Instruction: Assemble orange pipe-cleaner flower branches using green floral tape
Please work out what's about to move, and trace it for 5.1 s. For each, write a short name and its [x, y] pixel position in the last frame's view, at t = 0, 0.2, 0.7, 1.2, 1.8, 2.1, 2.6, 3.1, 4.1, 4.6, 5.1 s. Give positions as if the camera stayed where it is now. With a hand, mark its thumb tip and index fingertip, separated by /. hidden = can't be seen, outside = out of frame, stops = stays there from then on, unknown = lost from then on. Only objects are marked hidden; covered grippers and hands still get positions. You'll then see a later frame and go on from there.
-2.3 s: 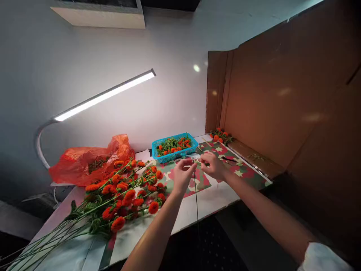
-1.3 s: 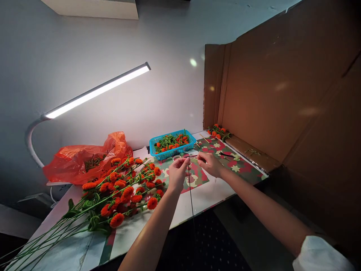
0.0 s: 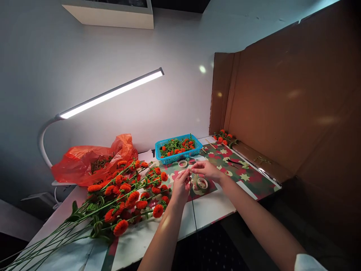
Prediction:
right hand: [191, 171]/[190, 171] [191, 172]/[188, 171] [191, 170]/[188, 170] [192, 169]/[185, 171] [189, 171]/[188, 173] [189, 170]/[189, 172] [190, 172]/[186, 171] [190, 169]/[185, 165] [189, 170]/[189, 171] [190, 169]/[192, 169] [192, 169]/[193, 161]

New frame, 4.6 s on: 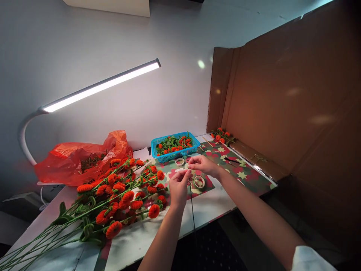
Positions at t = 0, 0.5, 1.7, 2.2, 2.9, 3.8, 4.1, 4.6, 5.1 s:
long green wire stem: [192, 209] [194, 209] [195, 210] [195, 209] [196, 208] [192, 197] [191, 191] [194, 194] [192, 196]
left hand: [191, 171]/[191, 171] [192, 171]/[192, 174] [192, 173]/[195, 174] [193, 173]/[195, 173] [193, 173]/[193, 172] [192, 175]/[190, 176] [191, 174]/[191, 177] [193, 178]/[190, 176] [191, 175]/[190, 175]
right hand: [187, 167]/[189, 168] [189, 168]/[191, 159] [188, 167]/[189, 159] [192, 167]/[190, 160] [192, 168]/[190, 162] stops

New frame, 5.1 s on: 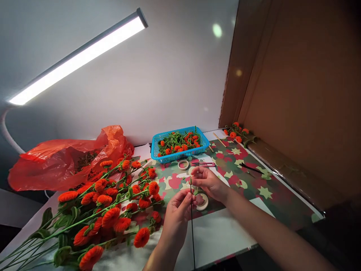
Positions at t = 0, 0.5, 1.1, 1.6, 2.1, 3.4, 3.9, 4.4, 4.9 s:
long green wire stem: [192, 227] [192, 229] [191, 230] [192, 231] [192, 230] [210, 221] [209, 203] [209, 220] [200, 235]
green floral tape roll: [201, 201] [201, 200] [200, 200] [199, 200] [199, 200] [211, 192] [212, 191] [212, 190] [207, 199]
green pipe-cleaner bud: hidden hidden hidden hidden hidden hidden hidden [198, 156] [191, 171]
left hand: [193, 194]/[193, 192] [192, 194]/[193, 191] [193, 194]/[193, 194] [192, 194]/[194, 195] [194, 194]/[194, 192] [192, 133]/[190, 133] [196, 138]/[196, 135] [198, 154]/[195, 155] [195, 187]/[195, 185]
right hand: [193, 182]/[193, 175] [192, 183]/[193, 175] [192, 185]/[187, 182] [189, 186]/[191, 190] [192, 187]/[192, 188] [209, 177]/[207, 178] [208, 179]/[205, 179] [207, 175]/[206, 176] [192, 182]/[192, 181]

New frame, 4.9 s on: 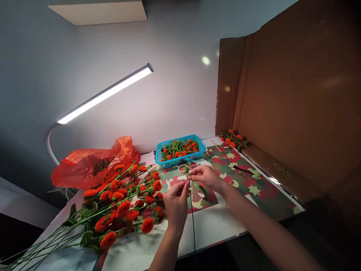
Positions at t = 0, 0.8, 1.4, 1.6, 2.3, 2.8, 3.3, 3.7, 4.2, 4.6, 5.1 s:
left hand: [189, 182]/[190, 182] [185, 179]/[188, 184] [187, 179]/[185, 177] [188, 180]/[186, 177] [191, 184]/[188, 179] [188, 185]/[184, 186] [190, 184]/[192, 187] [193, 185]/[194, 188] [191, 186]/[195, 189] [188, 185]/[191, 190] [190, 186]/[191, 189]
right hand: [187, 178]/[188, 178] [185, 178]/[186, 180] [186, 178]/[187, 180] [186, 177]/[187, 179] [186, 177]/[187, 179] [187, 179]/[186, 180] [188, 178]/[189, 180] [188, 178]/[192, 183] [189, 181]/[192, 184] [188, 181]/[187, 185] [188, 182]/[190, 186]

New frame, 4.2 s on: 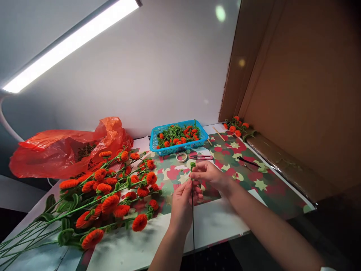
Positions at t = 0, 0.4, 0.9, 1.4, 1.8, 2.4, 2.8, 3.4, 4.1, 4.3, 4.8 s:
long green wire stem: [193, 220] [190, 220] [191, 220] [193, 224] [194, 237] [193, 226] [195, 223] [193, 232] [192, 224] [190, 222] [191, 220]
left hand: [192, 181]/[196, 184] [189, 180]/[191, 185] [191, 181]/[191, 184] [195, 184]/[194, 186] [196, 184]/[197, 186] [192, 182]/[196, 188] [195, 185]/[195, 187] [197, 187]/[196, 187] [194, 186]/[195, 189] stops

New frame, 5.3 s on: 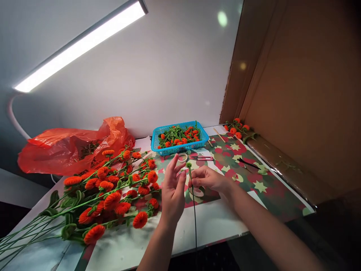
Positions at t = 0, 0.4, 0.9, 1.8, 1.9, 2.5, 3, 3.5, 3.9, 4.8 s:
long green wire stem: [195, 220] [199, 219] [195, 223] [192, 223] [190, 224] [187, 223] [188, 224] [187, 227] [188, 225] [188, 220]
left hand: [186, 173]/[179, 157] [188, 175]/[190, 169] [195, 194]/[190, 190] [193, 191]/[198, 192] [195, 191]/[196, 192] [187, 189]/[189, 190] [189, 188]/[193, 195] [190, 188]/[190, 194] [189, 189]/[189, 198] [188, 186]/[189, 191]
right hand: [191, 182]/[193, 187] [192, 185]/[190, 190] [191, 184]/[192, 189] [192, 185]/[193, 189] [190, 184]/[193, 188] [187, 184]/[188, 188] [186, 186]/[189, 187] [188, 181]/[189, 183] [186, 181]/[187, 182] [186, 180]/[184, 183]

